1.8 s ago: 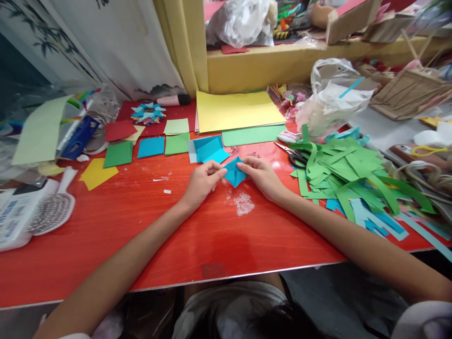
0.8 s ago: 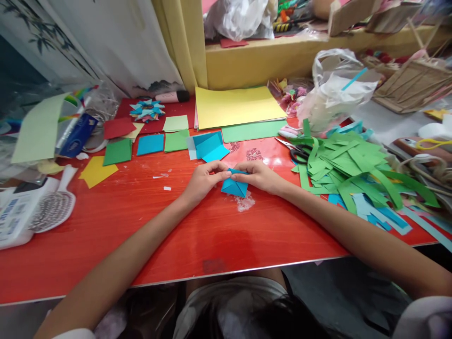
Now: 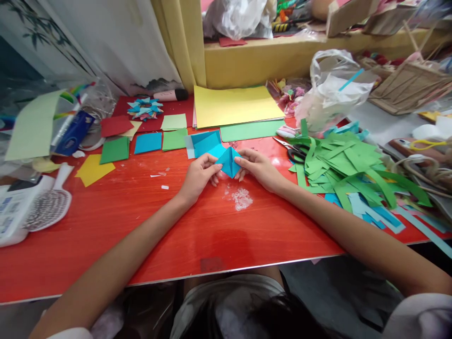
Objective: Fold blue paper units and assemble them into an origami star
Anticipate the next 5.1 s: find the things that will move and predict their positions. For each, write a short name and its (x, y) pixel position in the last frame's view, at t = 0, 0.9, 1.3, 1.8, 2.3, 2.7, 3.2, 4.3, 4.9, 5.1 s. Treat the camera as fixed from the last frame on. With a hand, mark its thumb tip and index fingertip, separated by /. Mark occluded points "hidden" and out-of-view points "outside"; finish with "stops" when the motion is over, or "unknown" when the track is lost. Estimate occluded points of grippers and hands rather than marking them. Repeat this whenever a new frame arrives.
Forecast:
small folded blue paper unit: (230, 162) (229, 165) (227, 163) (231, 165) (230, 167) (225, 174) (226, 165) stops
left hand: (226, 166)/(219, 166) (221, 166)/(223, 170) (224, 165)/(218, 162) (227, 168)/(224, 167) (228, 171)/(224, 172) (228, 169)/(223, 174) (220, 166)/(227, 165) (226, 169)/(221, 165) (225, 169)/(226, 165) (224, 168)/(227, 165)
right hand: (234, 160)/(232, 160) (239, 162)/(234, 162) (234, 172)/(228, 172) (231, 166)/(235, 165) (233, 162)/(234, 172) (228, 170)/(233, 179) (231, 164)/(237, 176) (235, 162)/(233, 158) (235, 164)/(233, 163) (236, 163)/(233, 163)

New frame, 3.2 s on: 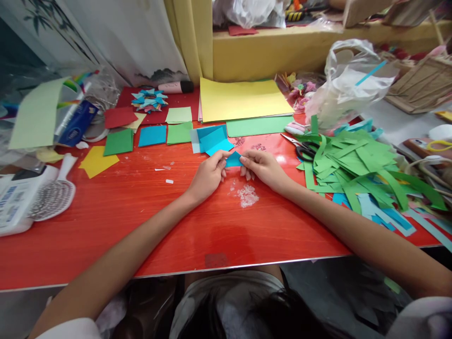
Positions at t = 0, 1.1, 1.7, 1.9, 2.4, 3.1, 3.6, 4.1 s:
left hand: (227, 161)/(233, 160) (233, 164)/(227, 160) (232, 164)/(233, 160) (231, 163)/(234, 160) (233, 160)/(230, 160) (235, 165)/(229, 167) (234, 166)/(230, 167) (233, 165)/(228, 150)
right hand: (239, 159)/(243, 171) (242, 157)/(240, 153) (243, 159)/(241, 158) (243, 158)/(240, 158) (243, 160)/(241, 160) (239, 157)/(237, 155) (238, 161)/(238, 162) (236, 161)/(237, 164)

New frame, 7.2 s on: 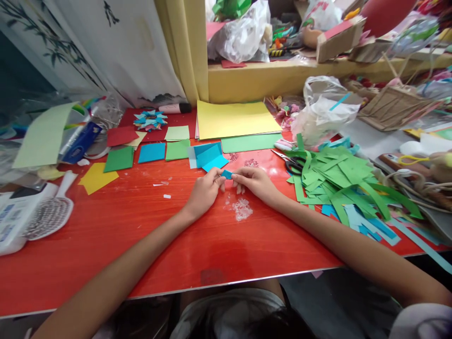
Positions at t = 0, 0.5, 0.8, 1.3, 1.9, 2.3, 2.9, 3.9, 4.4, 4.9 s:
small folded blue paper unit: (227, 175) (227, 173) (227, 172) (226, 185) (227, 180) (226, 182) hidden (226, 178) (222, 174) (173, 176)
left hand: (224, 177)/(225, 181) (218, 169)/(219, 175) (213, 166)/(214, 178) (226, 177)/(222, 186) (229, 178)/(222, 188) (226, 174)/(222, 188) (230, 187)/(222, 195) (222, 175)/(219, 186) (214, 170)/(211, 181) (171, 169)/(162, 177)
right hand: (232, 175)/(234, 185) (231, 178)/(234, 186) (232, 176)/(235, 187) (229, 187)/(234, 196) (229, 185)/(236, 193) (227, 190)/(233, 199) (229, 196)/(235, 204) (230, 181)/(231, 192) (229, 180)/(233, 193) (234, 170)/(235, 182)

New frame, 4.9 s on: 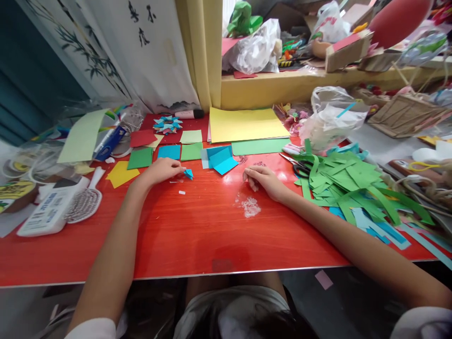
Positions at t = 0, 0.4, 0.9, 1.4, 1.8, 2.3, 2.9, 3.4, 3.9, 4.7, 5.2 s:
creased blue paper square: (225, 164) (225, 164) (239, 153) (243, 184) (236, 185) (240, 187) (241, 187) (243, 185) (243, 190) (240, 196) (244, 183)
left hand: (186, 168)/(178, 175) (206, 164)/(210, 155) (226, 166)/(231, 162) (234, 177)/(232, 177) (228, 173)/(227, 171) (229, 188)/(236, 185) (233, 191)/(238, 187) (236, 187)/(237, 185) (238, 181)/(237, 185) (236, 182)/(237, 176) (237, 178)/(237, 169)
right hand: (245, 170)/(245, 182) (243, 172)/(243, 183) (245, 168)/(240, 163) (241, 177)/(240, 182) (244, 173)/(239, 178) (244, 172)/(246, 182) (243, 174)/(245, 182) (242, 179)/(241, 180) (239, 183)/(234, 171) (235, 192)/(230, 173) (242, 179)/(240, 162)

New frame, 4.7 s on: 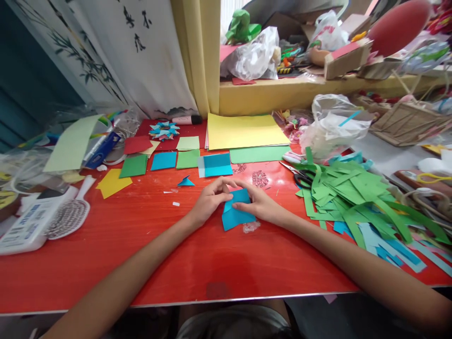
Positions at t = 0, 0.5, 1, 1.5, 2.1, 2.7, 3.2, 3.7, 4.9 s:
creased blue paper square: (238, 209) (241, 196) (241, 196) (241, 200) (242, 200) (234, 181) (242, 182) (240, 179) (234, 181)
left hand: (233, 194)/(235, 188) (234, 191)/(235, 180) (235, 189)/(233, 188) (231, 189)/(227, 194) (231, 183)/(228, 197) (221, 177)/(222, 182) (223, 184)/(224, 185) (226, 187)/(227, 180) (233, 190)/(226, 192)
right hand: (232, 205)/(227, 183) (239, 191)/(237, 172) (239, 192)/(237, 187) (243, 186)/(234, 182) (245, 188)/(234, 185) (234, 200)/(229, 197) (245, 183)/(245, 187) (247, 183)/(243, 187) (241, 187)/(241, 193)

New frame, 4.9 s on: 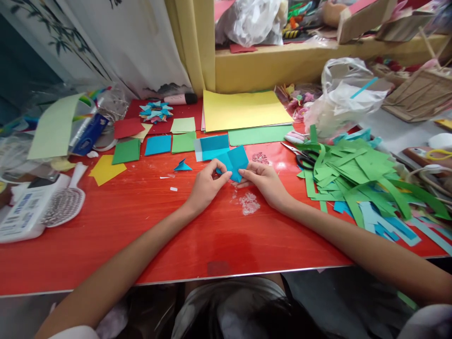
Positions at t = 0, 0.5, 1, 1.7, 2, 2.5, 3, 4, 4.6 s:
creased blue paper square: (232, 163) (232, 161) (230, 163) (236, 169) (237, 181) (239, 185) (239, 183) (235, 181) (239, 184)
left hand: (232, 173)/(225, 175) (230, 172)/(221, 177) (230, 174)/(225, 157) (228, 172)/(228, 162) (229, 172)/(233, 168) (232, 183)/(236, 179) (234, 176)/(238, 176) (232, 174)/(225, 170) (233, 174)/(230, 170)
right hand: (241, 169)/(240, 175) (233, 178)/(234, 181) (234, 178)/(236, 180) (246, 162)/(245, 167) (241, 168)/(240, 174) (241, 169)/(237, 173) (241, 168)/(239, 173) (239, 170)/(235, 169) (240, 167)/(245, 179)

